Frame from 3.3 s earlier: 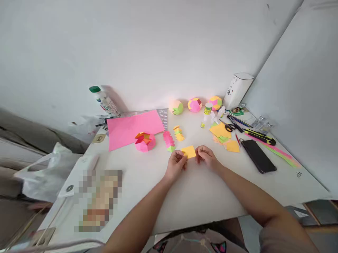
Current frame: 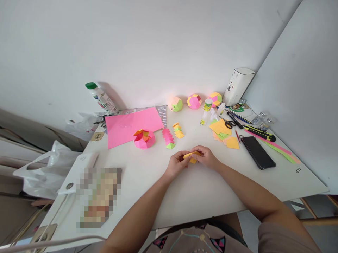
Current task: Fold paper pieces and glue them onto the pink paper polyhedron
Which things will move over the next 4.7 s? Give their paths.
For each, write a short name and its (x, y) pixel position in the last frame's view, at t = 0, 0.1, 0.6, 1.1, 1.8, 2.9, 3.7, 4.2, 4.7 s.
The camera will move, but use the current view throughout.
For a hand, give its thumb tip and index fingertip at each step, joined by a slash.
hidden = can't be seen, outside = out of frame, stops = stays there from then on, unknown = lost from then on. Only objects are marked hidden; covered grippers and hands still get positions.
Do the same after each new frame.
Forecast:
left hand: (193, 156)/(192, 155) (193, 156)/(191, 153) (192, 155)/(189, 154) (191, 154)/(189, 155) (191, 154)/(188, 155) (185, 150)/(184, 152) (183, 151)/(182, 155) (192, 157)/(189, 159) (185, 152)/(183, 155)
right hand: (192, 155)/(191, 154) (192, 154)/(191, 154) (191, 155)/(190, 157) (191, 155)/(189, 155) (191, 155)/(189, 157) (192, 155)/(190, 155) (192, 155)/(190, 155) (192, 158)/(192, 159) (196, 150)/(198, 152)

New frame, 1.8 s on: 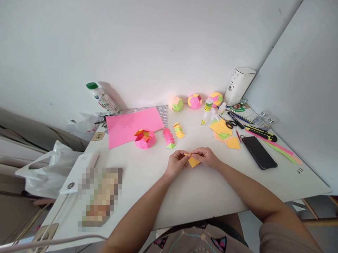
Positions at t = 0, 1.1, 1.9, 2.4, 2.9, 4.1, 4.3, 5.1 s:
small yellow-orange paper square: (193, 160) (193, 159) (194, 160) (194, 162) (192, 157) (190, 156) stops
left hand: (191, 154)/(188, 155) (186, 150)/(185, 152) (184, 151)/(183, 155) (192, 157)/(189, 159) (186, 152)/(184, 155) (185, 150)/(180, 151) (185, 152)/(181, 152) (191, 156)/(189, 148)
right hand: (192, 155)/(189, 157) (193, 155)/(190, 155) (193, 155)/(191, 155) (193, 157)/(192, 159) (197, 150)/(199, 152) (195, 150)/(191, 151) (193, 154)/(191, 150) (193, 156)/(190, 149)

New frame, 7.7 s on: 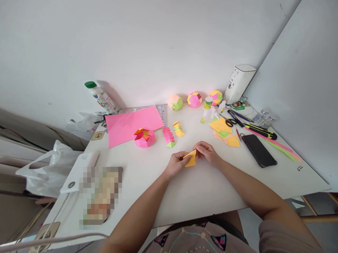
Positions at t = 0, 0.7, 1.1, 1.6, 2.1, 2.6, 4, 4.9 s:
left hand: (192, 156)/(193, 158) (192, 154)/(190, 157) (191, 154)/(189, 159) (190, 153)/(190, 159) (186, 153)/(184, 156) (191, 155)/(188, 157) (189, 153)/(186, 156) (183, 148)/(182, 152)
right hand: (197, 148)/(195, 151) (192, 153)/(192, 154) (192, 154)/(192, 154) (192, 154)/(192, 154) (192, 154)/(192, 155) (191, 155)/(191, 156) (193, 153)/(193, 155) (195, 148)/(195, 152)

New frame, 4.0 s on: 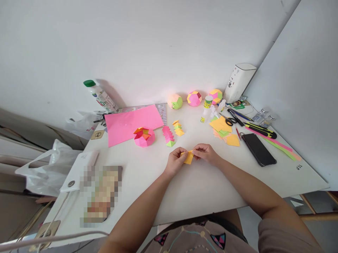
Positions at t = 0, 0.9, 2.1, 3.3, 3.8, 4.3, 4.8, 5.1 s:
small yellow-orange paper square: (189, 157) (188, 154) (189, 153) (189, 157) (188, 156) (189, 150) (189, 148) (189, 146)
left hand: (189, 152)/(186, 155) (183, 147)/(182, 151) (187, 151)/(186, 145) (190, 154)/(189, 149) (188, 151)/(187, 148) (185, 150)/(184, 145) (188, 151)/(183, 155) (184, 147)/(178, 151)
right hand: (193, 152)/(193, 154) (195, 147)/(194, 151) (193, 152)/(190, 146) (192, 153)/(189, 152) (191, 155)/(189, 148) (194, 148)/(192, 150) (193, 150)/(194, 150) (195, 148)/(195, 147)

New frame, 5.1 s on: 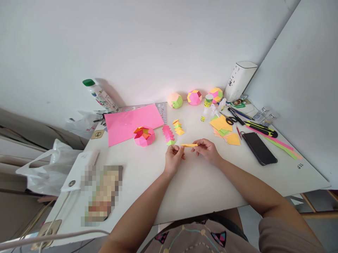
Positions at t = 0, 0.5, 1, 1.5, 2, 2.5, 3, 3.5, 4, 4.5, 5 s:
left hand: (184, 146)/(178, 151) (185, 145)/(188, 152) (187, 147)/(186, 153) (185, 146)/(187, 154) (188, 149)/(191, 156) (191, 150)/(190, 154) (190, 150)/(190, 155) (190, 150)/(191, 154) (190, 150)/(191, 155) stops
right hand: (195, 147)/(196, 147) (191, 153)/(191, 152) (193, 156)/(188, 147) (192, 156)/(188, 148) (194, 151)/(193, 152) (194, 152)/(194, 153) (193, 150)/(195, 144) (192, 150)/(195, 155) stops

